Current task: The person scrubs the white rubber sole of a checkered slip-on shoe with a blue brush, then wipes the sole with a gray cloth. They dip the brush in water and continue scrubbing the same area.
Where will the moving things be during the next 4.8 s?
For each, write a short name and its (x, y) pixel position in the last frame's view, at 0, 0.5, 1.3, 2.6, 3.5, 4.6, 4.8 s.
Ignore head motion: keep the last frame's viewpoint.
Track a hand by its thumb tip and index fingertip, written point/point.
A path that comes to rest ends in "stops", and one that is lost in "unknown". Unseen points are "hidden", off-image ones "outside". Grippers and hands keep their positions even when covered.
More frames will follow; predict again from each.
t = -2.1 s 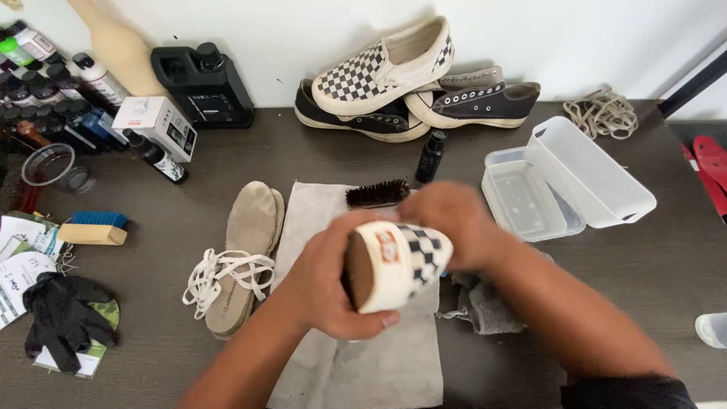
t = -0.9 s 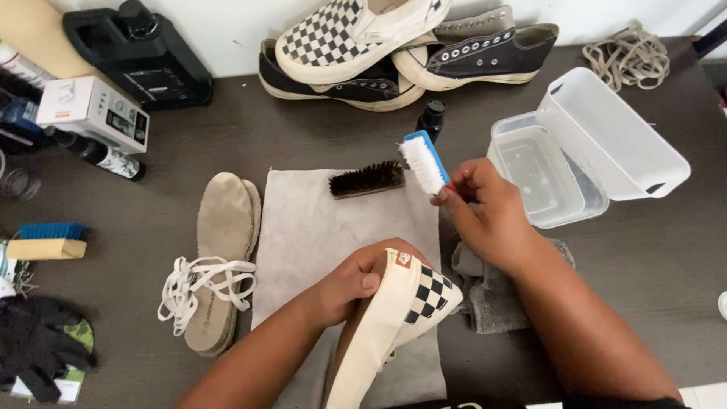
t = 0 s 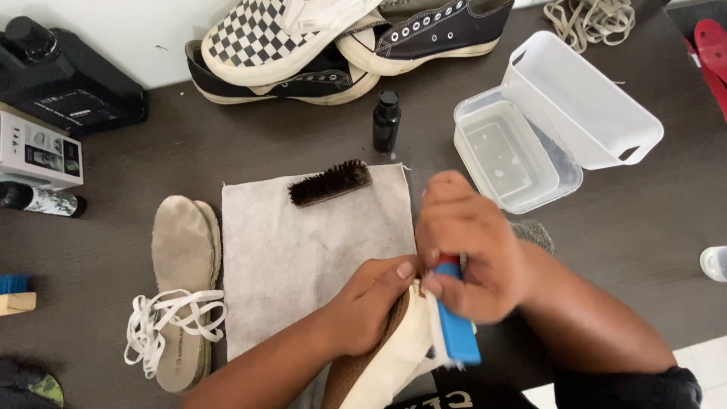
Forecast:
checkered slip-on shoe: (386, 358) (385, 359) (384, 360) (392, 368) (394, 375) (390, 382) (403, 372)
blue brush with red handle: (452, 304) (460, 307) (457, 309) (465, 291) (441, 275) (470, 378) (460, 284)
left hand: (410, 263)/(407, 302) (411, 267)/(432, 297) (413, 270)/(423, 301) (411, 280)/(437, 299) (412, 282)/(438, 309) (409, 290)/(409, 320) (418, 287)/(436, 317)
right hand: (424, 280)/(437, 271) (439, 281)/(448, 269) (435, 285)/(445, 267) (440, 259)/(449, 255) (425, 234)/(439, 238) (443, 327)/(444, 319) (439, 249)/(453, 246)

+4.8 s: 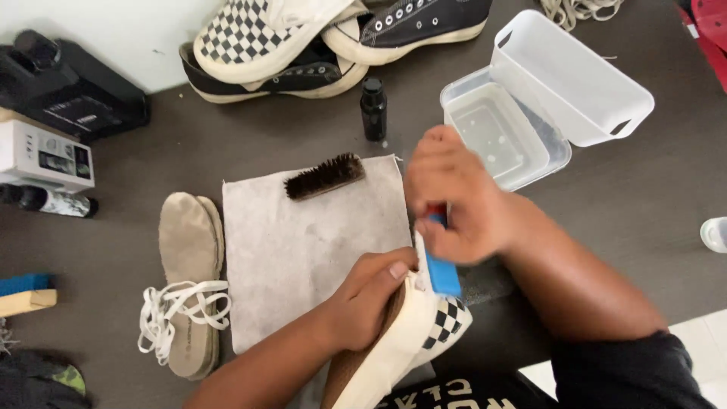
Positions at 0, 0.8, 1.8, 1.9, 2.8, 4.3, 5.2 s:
checkered slip-on shoe: (392, 343) (375, 371) (389, 345) stops
blue brush with red handle: (437, 252) (447, 371) (445, 290) (447, 318) (452, 317) (438, 275) (427, 262)
left hand: (405, 262)/(425, 291) (418, 309)/(409, 309) (404, 259)/(420, 291) (403, 259)/(425, 289) (404, 262)/(424, 292) (413, 256)/(419, 287) (411, 257)/(415, 290)
right hand: (415, 219)/(432, 218) (419, 337)/(433, 315) (426, 233)/(445, 244) (424, 257)/(444, 264) (436, 267)/(452, 264) (429, 220)/(448, 224) (427, 216)/(429, 220)

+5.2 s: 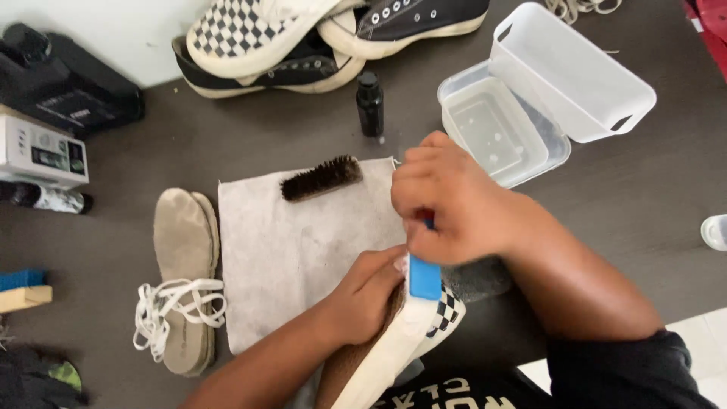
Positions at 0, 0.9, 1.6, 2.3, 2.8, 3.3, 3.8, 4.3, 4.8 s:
checkered slip-on shoe: (386, 343) (387, 349) (383, 352) (372, 365) (381, 350) (389, 347) (376, 354) (369, 369) (382, 358)
blue brush with red handle: (424, 261) (432, 267) (450, 337) (453, 368) (440, 330) (432, 262) (446, 341) (445, 376) (444, 341)
left hand: (408, 255)/(412, 289) (403, 265)/(408, 300) (401, 284)/(419, 302) (394, 286)/(420, 295) (391, 288)/(432, 285) (401, 289)/(411, 307) (397, 285)/(423, 298) (403, 296)/(426, 296) (399, 290)/(419, 308)
right hand: (424, 214)/(426, 219) (409, 225)/(425, 228) (412, 275)/(403, 277) (410, 324)/(419, 309) (419, 279)/(411, 271) (414, 222)/(428, 217) (439, 310)/(433, 284) (412, 339)/(420, 312) (416, 286)/(427, 275)

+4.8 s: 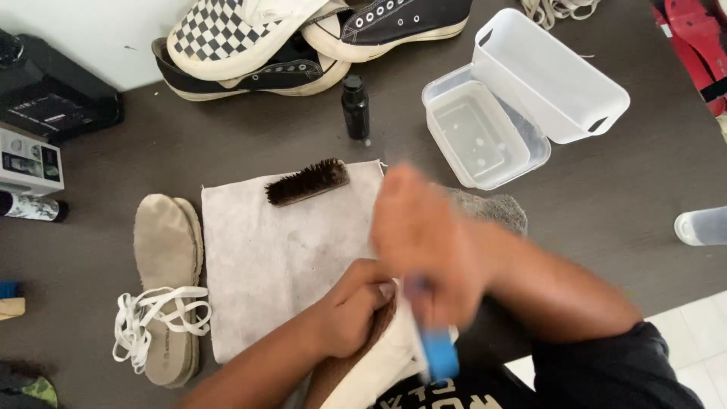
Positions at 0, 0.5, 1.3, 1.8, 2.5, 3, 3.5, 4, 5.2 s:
checkered slip-on shoe: (373, 361) (378, 348) (364, 362) (372, 354) (362, 357) (374, 340) (376, 339) (362, 358) (363, 352)
blue brush with red handle: (434, 341) (424, 266) (432, 332) (426, 308) (410, 335) (404, 255) (418, 282) (425, 350) (426, 339)
left hand: (389, 292)/(409, 309) (389, 288)/(399, 303) (386, 282)/(415, 269) (386, 289)/(384, 304) (369, 283)/(383, 294) (375, 276)/(410, 281) (376, 283)/(382, 300) (373, 285)/(367, 298) (374, 285)/(382, 302)
right hand: (406, 287)/(417, 276) (396, 228)/(415, 222) (389, 283)/(403, 281) (394, 250)/(402, 254) (388, 268)/(401, 270) (394, 211)/(400, 216) (394, 242)/(399, 246) (397, 300)/(406, 291) (406, 268)/(414, 274)

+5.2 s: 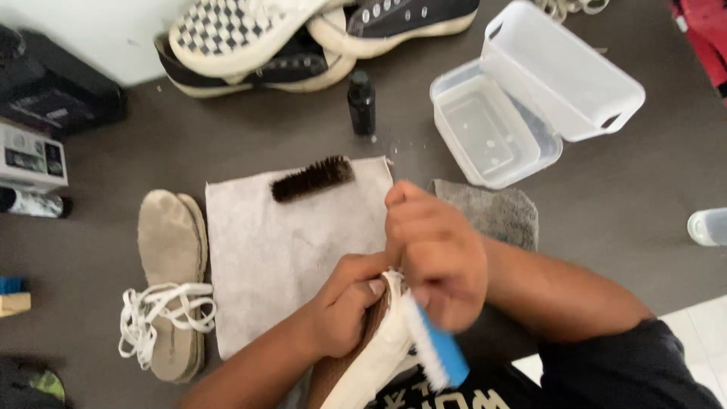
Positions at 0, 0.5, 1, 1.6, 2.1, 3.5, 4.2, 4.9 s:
checkered slip-on shoe: (369, 352) (372, 344) (373, 335) (368, 338) (367, 333) (378, 345) (381, 336) (362, 343)
blue brush with red handle: (435, 343) (428, 322) (421, 271) (423, 283) (419, 315) (423, 286) (415, 256) (421, 333)
left hand: (380, 285)/(388, 302) (377, 281)/(386, 298) (380, 277)/(385, 296) (376, 268)/(386, 283) (376, 266)/(382, 281) (387, 279)/(390, 291) (379, 273)/(388, 288) (373, 271)/(386, 286)
right hand: (415, 270)/(422, 276) (412, 265)/(416, 259) (412, 238)/(420, 246) (424, 241)/(441, 252) (412, 271)/(437, 273) (389, 240)/(404, 240) (397, 222)/(406, 227) (410, 260)/(414, 264)

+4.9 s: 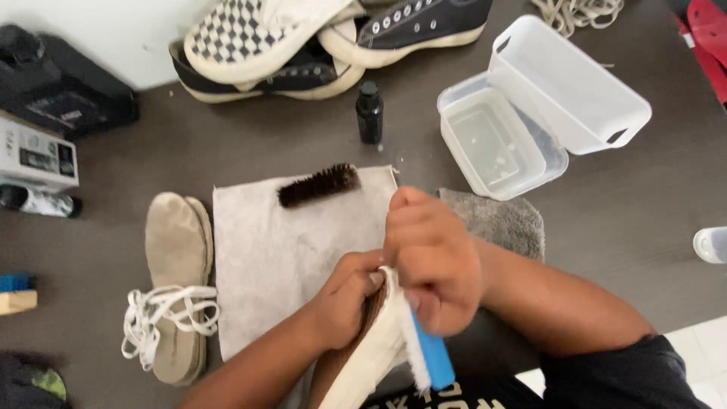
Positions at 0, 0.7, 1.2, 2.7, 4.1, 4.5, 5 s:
checkered slip-on shoe: (366, 350) (370, 342) (359, 365) (357, 343) (355, 375) outside outside
blue brush with red handle: hidden hidden (401, 378) (363, 271) (374, 275) stops
gray cloth: (500, 227) (500, 227) (500, 227) (500, 227) (539, 293) outside (267, 400)
left hand: (379, 278)/(391, 293) (380, 275)/(385, 288) (383, 269)/(410, 275) (331, 278)/(378, 254) (332, 303)/(380, 281) (334, 290)/(364, 290) (338, 249)/(367, 248)
right hand: (417, 270)/(420, 273) (418, 264)/(435, 266) (404, 293)/(421, 298) (392, 218)/(393, 217) (565, 235)/(575, 224) (339, 407)/(280, 295) (333, 401)/(304, 347)

